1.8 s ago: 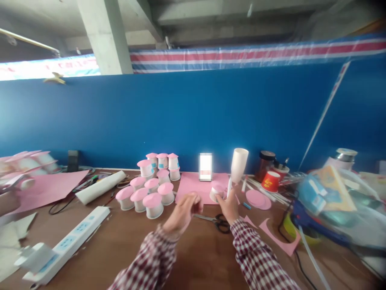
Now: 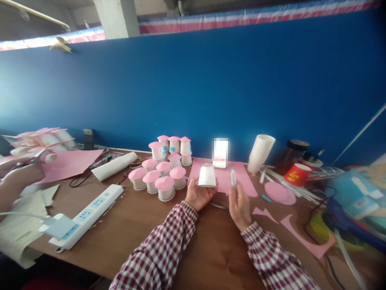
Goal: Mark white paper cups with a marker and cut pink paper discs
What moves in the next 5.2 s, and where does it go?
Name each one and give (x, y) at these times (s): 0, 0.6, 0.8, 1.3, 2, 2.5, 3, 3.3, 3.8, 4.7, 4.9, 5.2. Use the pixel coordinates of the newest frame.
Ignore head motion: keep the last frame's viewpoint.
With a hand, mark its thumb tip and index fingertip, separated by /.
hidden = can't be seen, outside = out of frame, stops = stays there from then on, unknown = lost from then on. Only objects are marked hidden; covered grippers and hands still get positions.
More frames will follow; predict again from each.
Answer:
white marker with blue end: (233, 179) (236, 184) (236, 187) (236, 191) (232, 193) (232, 192) (232, 192) (233, 192) stops
left hand: (199, 175)/(212, 174) (203, 174)/(210, 173) (203, 173)/(211, 173) (205, 175)/(210, 176) (208, 176)/(211, 177) stops
right hand: (232, 187)/(228, 181) (227, 188)/(231, 180) (233, 191)/(231, 182) (233, 189)/(232, 185) (229, 191)/(225, 189) (229, 191)/(224, 189) (229, 190)/(225, 191) (230, 189)/(226, 192) stops

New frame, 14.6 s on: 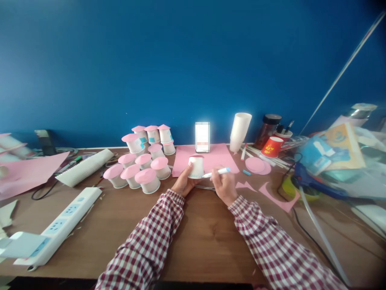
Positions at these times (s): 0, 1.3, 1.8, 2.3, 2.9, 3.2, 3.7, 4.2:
white marker with blue end: (215, 173) (217, 173) (216, 173) (218, 172) (226, 167) (219, 168) (214, 170) (214, 169)
left hand: (192, 163)/(199, 163) (192, 163)/(199, 162) (191, 162)/(199, 162) (191, 163)/(199, 162) (190, 162)/(199, 162) (185, 161)/(197, 161) (192, 163)/(195, 161) (200, 170)/(191, 160)
right hand: (214, 169)/(213, 178) (215, 169)/(214, 177) (215, 169)/(213, 178) (216, 168)/(214, 177) (226, 163)/(220, 170) (215, 167)/(213, 162) (209, 171)/(207, 164) (207, 172)/(208, 164)

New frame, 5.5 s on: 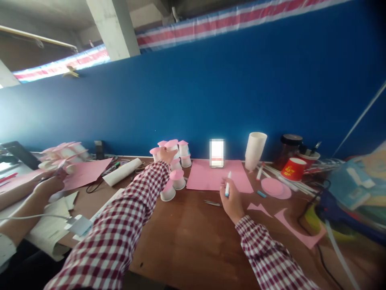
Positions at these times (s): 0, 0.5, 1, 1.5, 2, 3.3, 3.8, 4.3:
white marker with blue end: (228, 184) (228, 185) (228, 185) (225, 186) (216, 192) stops
white paper cup with pink top: (168, 191) (168, 191) (168, 191) (168, 191) (168, 191) (178, 185) (175, 179) (176, 180)
right hand: (222, 186)/(222, 179) (224, 185)/(223, 178) (223, 186)/(222, 178) (220, 189)/(218, 181) (210, 199)/(209, 189) stops

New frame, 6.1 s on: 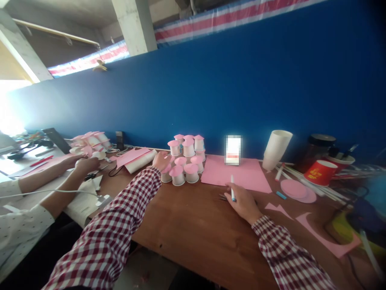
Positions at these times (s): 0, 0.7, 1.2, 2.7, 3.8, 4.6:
white marker with blue end: (233, 188) (233, 188) (239, 185) (238, 185) (243, 184) (255, 181)
left hand: (172, 156)/(168, 153) (164, 165)/(157, 158) (176, 181)/(159, 172) (204, 180)/(204, 179) (209, 171)/(209, 172) (238, 208)/(243, 205)
right hand: (227, 193)/(226, 185) (228, 192)/(226, 184) (234, 188)/(232, 180) (234, 187)/(232, 180) (239, 185)/(236, 176) (251, 183)/(248, 174)

